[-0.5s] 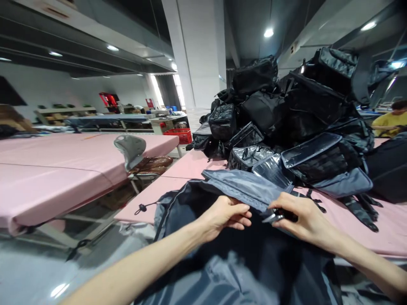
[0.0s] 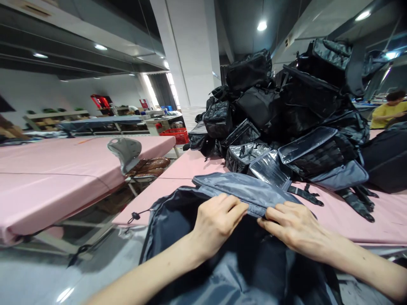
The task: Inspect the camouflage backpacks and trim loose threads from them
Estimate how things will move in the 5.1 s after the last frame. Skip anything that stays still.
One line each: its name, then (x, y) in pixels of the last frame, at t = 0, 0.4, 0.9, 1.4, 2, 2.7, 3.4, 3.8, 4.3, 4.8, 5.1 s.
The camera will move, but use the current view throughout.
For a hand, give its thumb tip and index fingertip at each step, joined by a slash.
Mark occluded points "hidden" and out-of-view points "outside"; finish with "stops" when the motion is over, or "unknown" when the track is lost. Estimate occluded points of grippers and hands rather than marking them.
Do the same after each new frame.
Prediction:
black camouflage backpack with gray lining: (240, 247) (242, 246) (240, 244) (240, 243) (239, 241) (235, 241) (237, 243) (235, 241) (231, 239) (230, 242) (230, 243)
small black thread snips: (270, 229) (273, 229) (283, 203) (268, 208) (259, 203) (253, 203) (253, 205) (256, 201) (251, 198) (249, 195) (248, 198)
left hand: (244, 213)/(245, 214) (250, 217)/(249, 217) (247, 216)/(252, 210) (247, 219)/(255, 213) (236, 210)/(242, 212) (233, 196)/(234, 204) (231, 195)/(236, 199) (226, 190)/(224, 192) stops
right hand: (268, 224)/(260, 224) (273, 223)/(261, 224) (280, 208)/(277, 198) (271, 207)/(270, 206) (264, 204)/(261, 200) (257, 202)/(256, 201) (255, 203)/(258, 205) (256, 199)/(256, 199) (261, 199)/(253, 197) (257, 195)/(252, 194) (260, 202)/(251, 200)

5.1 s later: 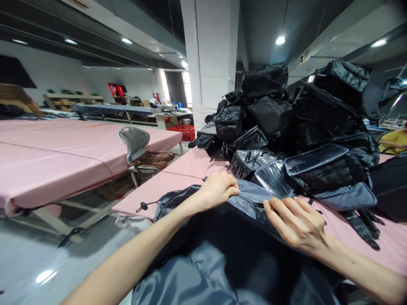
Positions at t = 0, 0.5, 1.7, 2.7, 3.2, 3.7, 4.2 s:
black camouflage backpack with gray lining: (240, 247) (240, 247) (244, 251) (247, 254) (247, 255) (245, 257) (243, 256)
small black thread snips: (263, 205) (264, 202) (271, 210) (272, 215) (272, 218) (318, 202) (329, 248)
left hand: (238, 190)/(234, 196) (236, 191)/(234, 197) (256, 205)/(252, 208) (255, 213)/(249, 217) (255, 218)/(253, 224) (266, 240)/(267, 219) (254, 227)/(268, 219)
right hand: (275, 210)/(265, 207) (267, 203)/(266, 201) (278, 211)/(276, 208) (282, 216)/(277, 212) (281, 220)/(276, 216) (311, 204)/(309, 198) (337, 250)/(333, 245)

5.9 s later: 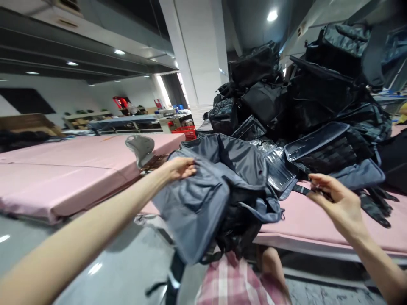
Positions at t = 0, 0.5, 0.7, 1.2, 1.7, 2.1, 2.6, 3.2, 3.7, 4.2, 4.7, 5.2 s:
black camouflage backpack with gray lining: (219, 199) (221, 198) (232, 193) (232, 192) (225, 196) (223, 197) (225, 197) (225, 197) (226, 198) (227, 194) stops
small black thread snips: (312, 191) (267, 192) (292, 162) (286, 162) (234, 165) (234, 166) (237, 167) (235, 167) (233, 167) (244, 169) (239, 170) (243, 170)
left hand: (195, 160)/(194, 163) (193, 157)/(192, 154) (203, 161)/(203, 162) (212, 165)/(212, 166) (208, 163)/(211, 168) (210, 163)/(211, 168) (209, 164)/(211, 169) (209, 164)/(211, 168) (209, 164)/(210, 169) (231, 175)/(226, 173) (231, 174)/(232, 176) (231, 175)/(228, 177)
right hand: (307, 193)/(310, 178) (262, 188)/(259, 191) (287, 165)/(288, 163) (281, 160)/(281, 158) (234, 166)/(233, 163) (241, 165)/(236, 165) (241, 165)/(239, 166) (241, 165)/(238, 164) (236, 167)/(236, 166) (250, 168)/(249, 166) (246, 169)/(242, 167) (251, 169)/(247, 168)

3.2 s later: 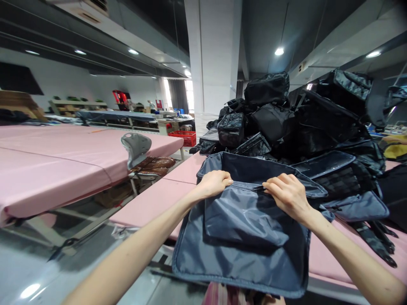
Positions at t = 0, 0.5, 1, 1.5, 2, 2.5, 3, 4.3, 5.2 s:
black camouflage backpack with gray lining: (248, 222) (248, 222) (251, 218) (252, 218) (253, 219) (256, 219) (248, 218) (253, 222) (253, 205)
small black thread snips: (261, 188) (258, 187) (270, 191) (265, 192) (268, 192) (269, 190) (259, 214) (344, 231) outside
left hand: (229, 181)/(230, 185) (229, 181)/(229, 186) (254, 196)/(248, 193) (253, 195)/(254, 197) (255, 196)/(250, 198) (222, 182)/(221, 183) (239, 183)/(237, 187) (191, 209)/(210, 210) (221, 147)/(219, 145)
right hand: (268, 187)/(264, 186) (262, 188)/(261, 187) (277, 192)/(275, 189) (274, 192)/(267, 189) (278, 193)/(272, 191) (274, 191)/(273, 190) (264, 218)/(259, 212) (346, 228)/(342, 219) (388, 181)/(386, 163)

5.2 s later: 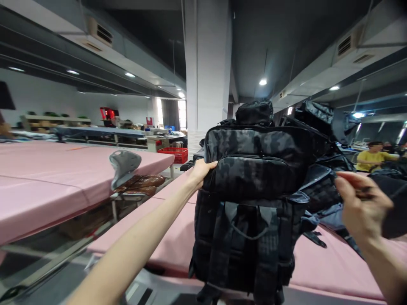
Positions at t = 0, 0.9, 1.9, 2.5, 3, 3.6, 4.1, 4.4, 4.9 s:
black camouflage backpack with gray lining: (249, 212) (244, 209) (242, 214) (245, 218) (245, 226) stops
small black thread snips: (359, 191) (201, 187) (203, 215) (227, 250) (229, 270) (298, 219) (289, 185) (303, 194) (308, 203)
left hand: (221, 162)/(218, 161) (209, 160)/(212, 164) (208, 159)/(209, 163) (210, 164)/(211, 167) (248, 203)/(256, 197) (248, 195)/(253, 196) (221, 192)/(214, 194) unknown
right hand: (339, 182)/(337, 170) (204, 185)/(202, 188) (204, 198)/(201, 202) (235, 240)/(229, 243) (238, 249)/(233, 248) (300, 217)/(277, 204) (277, 187)/(285, 195) (297, 189)/(293, 189) (304, 204)/(303, 206)

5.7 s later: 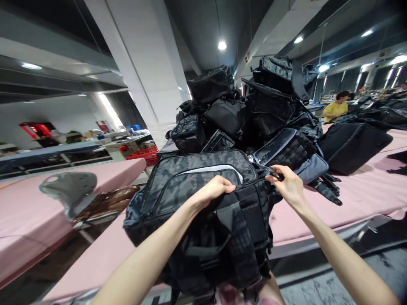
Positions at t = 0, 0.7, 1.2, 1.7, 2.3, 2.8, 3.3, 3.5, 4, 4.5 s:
black camouflage backpack with gray lining: (205, 219) (203, 218) (192, 216) (193, 212) (190, 227) (189, 233) (192, 233) (197, 232) (189, 234) (185, 236)
small black thread snips: (273, 173) (258, 189) (264, 191) (246, 204) (234, 235) (233, 235) (228, 241) (247, 239) (197, 265) (180, 275)
left hand: (238, 187)/(230, 195) (238, 187)/(229, 194) (210, 174)/(208, 181) (221, 218)/(218, 215) (223, 251)/(224, 249) (217, 254)/(222, 256) (216, 253)/(219, 244) outside/(216, 293) (166, 302)/(173, 284) (174, 288)/(179, 295)
right hand: (267, 176)/(270, 169) (257, 191)/(255, 189) (257, 192)/(257, 188) (241, 205)/(242, 200) (235, 236)/(234, 231) (238, 237)/(235, 235) (235, 246)/(231, 242) (241, 241)/(239, 235) (203, 269)/(196, 261) (191, 272)/(181, 274)

